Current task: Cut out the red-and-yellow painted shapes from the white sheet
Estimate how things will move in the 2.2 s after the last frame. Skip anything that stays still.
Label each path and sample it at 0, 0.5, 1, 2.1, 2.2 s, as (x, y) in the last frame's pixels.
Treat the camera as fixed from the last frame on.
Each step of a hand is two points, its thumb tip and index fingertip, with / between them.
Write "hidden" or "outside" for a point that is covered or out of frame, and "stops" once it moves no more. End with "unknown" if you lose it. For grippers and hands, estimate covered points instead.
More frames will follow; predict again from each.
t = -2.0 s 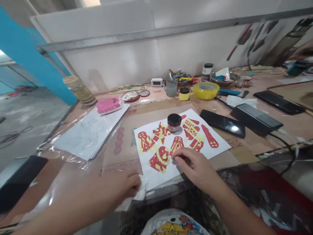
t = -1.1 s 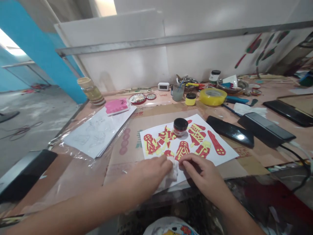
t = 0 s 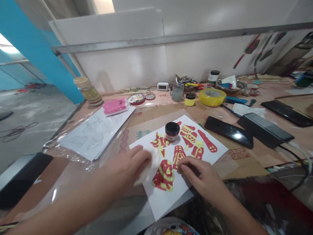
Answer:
crumpled white tissue: (151, 163) (156, 155) (113, 102) (101, 99) (99, 97)
pink tissue packet: (115, 107) (115, 107) (115, 107) (107, 101) (105, 100)
left hand: (142, 169)/(146, 171) (149, 158)/(153, 157) (110, 102)/(111, 101) (100, 104)/(98, 104) (97, 102)/(95, 101)

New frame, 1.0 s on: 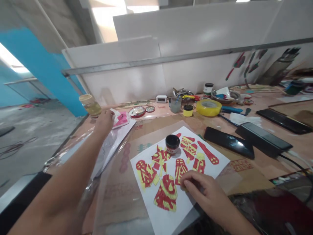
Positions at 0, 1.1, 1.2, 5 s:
crumpled white tissue: (115, 116) (104, 113) (102, 112) (111, 123)
pink tissue packet: (122, 119) (110, 116) (109, 115) (88, 117)
yellowish jar with beige lid: (90, 105) (90, 105) (90, 105) (102, 104)
left hand: (113, 117)/(114, 115) (103, 119)/(102, 118) (101, 117)/(99, 117) (103, 99)/(95, 98)

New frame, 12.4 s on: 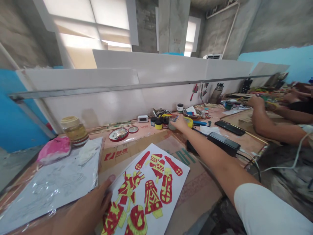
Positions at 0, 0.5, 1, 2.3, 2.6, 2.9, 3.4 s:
white sheet with red-and-yellow painted shapes: (145, 191) (146, 191) hidden (133, 166) (135, 159) (144, 171) (144, 167)
grey brush-rinsing cup: hidden hidden (163, 122) (154, 125) stops

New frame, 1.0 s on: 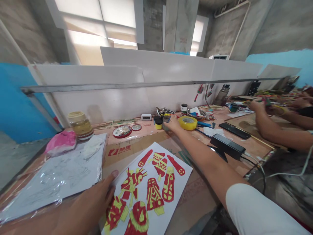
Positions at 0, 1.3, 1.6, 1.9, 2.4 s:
white sheet with red-and-yellow painted shapes: hidden (136, 163) (138, 155) (147, 168) (146, 164)
grey brush-rinsing cup: (167, 121) (158, 123) stops
right hand: (165, 123)/(169, 117) (168, 134)/(168, 128) (165, 145)/(164, 140) (158, 163)/(155, 161) (164, 156)/(168, 160)

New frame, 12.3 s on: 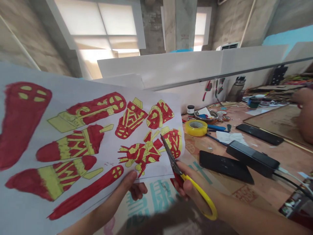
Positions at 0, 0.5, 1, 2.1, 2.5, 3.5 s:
white sheet with red-and-yellow painted shapes: (104, 138) (105, 139) (106, 139) (109, 145) (109, 146) (112, 140)
scissors with yellow and red handles: (179, 172) (180, 173) (181, 174) (180, 180) stops
left hand: (140, 169)/(143, 192) (140, 169)/(144, 191) (136, 172)/(139, 196) (134, 185)/(132, 223) (133, 186)/(131, 224) (122, 176)/(113, 213)
right hand: (188, 182)/(168, 176) (186, 182)/(170, 178) (184, 188)/(171, 181) (185, 199)/(169, 185) (181, 199)/(170, 186) (182, 199)/(171, 189)

